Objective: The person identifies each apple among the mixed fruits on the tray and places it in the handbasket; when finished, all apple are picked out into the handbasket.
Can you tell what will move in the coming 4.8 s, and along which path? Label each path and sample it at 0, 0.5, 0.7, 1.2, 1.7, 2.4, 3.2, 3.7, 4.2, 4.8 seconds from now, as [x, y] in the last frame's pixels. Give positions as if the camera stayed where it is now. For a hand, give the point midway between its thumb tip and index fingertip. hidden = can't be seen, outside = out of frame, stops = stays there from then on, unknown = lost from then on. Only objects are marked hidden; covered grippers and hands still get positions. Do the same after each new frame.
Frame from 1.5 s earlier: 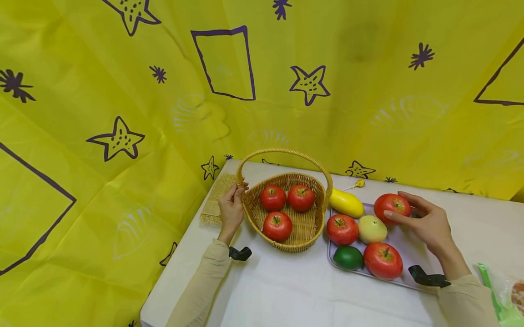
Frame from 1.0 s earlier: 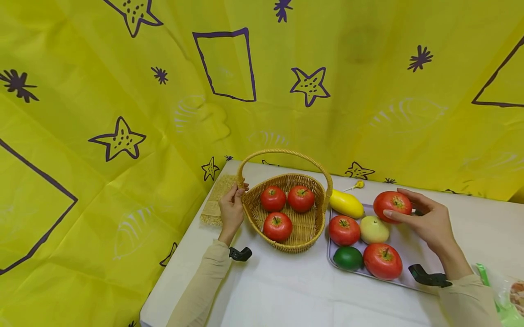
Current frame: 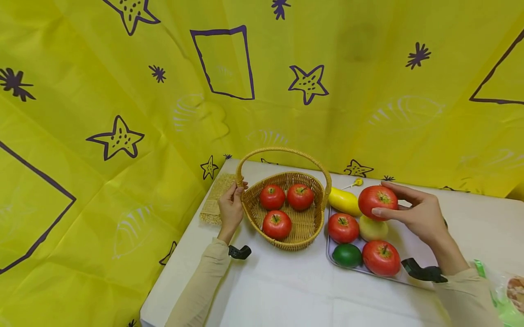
red apple: [377, 203] [353, 207] [344, 210] [329, 216] [313, 220] [302, 220] [299, 226] stops
right hand: [385, 196] [358, 202] [349, 204] [333, 211] [315, 217] [303, 218] [303, 221] [303, 218] [307, 224] [361, 224]

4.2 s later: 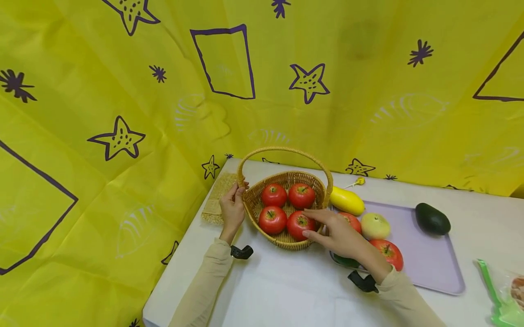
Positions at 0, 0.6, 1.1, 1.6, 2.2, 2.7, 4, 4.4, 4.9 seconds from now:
red apple: [386, 255] [386, 255] [386, 255] [385, 258] [387, 259] [393, 259] [345, 227] [328, 218] [298, 208]
right hand: [308, 223] [362, 223] [386, 237] [388, 252] [389, 257] [398, 254] [349, 224] [332, 215] [302, 204]

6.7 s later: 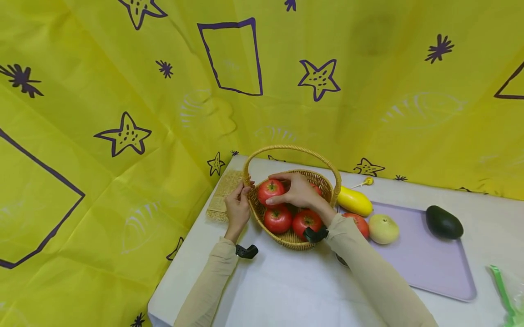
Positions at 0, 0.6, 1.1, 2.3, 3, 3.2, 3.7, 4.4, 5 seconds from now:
red apple: [271, 193] [262, 196] stops
right hand: [272, 190] [263, 193] [263, 197] [317, 207] [353, 220] [350, 225] [348, 228] [354, 224] [356, 221]

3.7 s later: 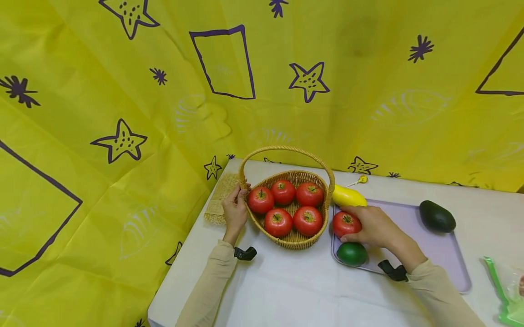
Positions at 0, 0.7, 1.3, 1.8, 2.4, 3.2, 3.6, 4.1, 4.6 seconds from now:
red apple: [346, 224] [352, 219] [349, 217] [336, 219] [314, 218] [302, 213] [297, 210] [294, 209] [290, 202]
right hand: [344, 226] [349, 221] [350, 218] [341, 220] [319, 217] [305, 210] [299, 208] [295, 208] [290, 198]

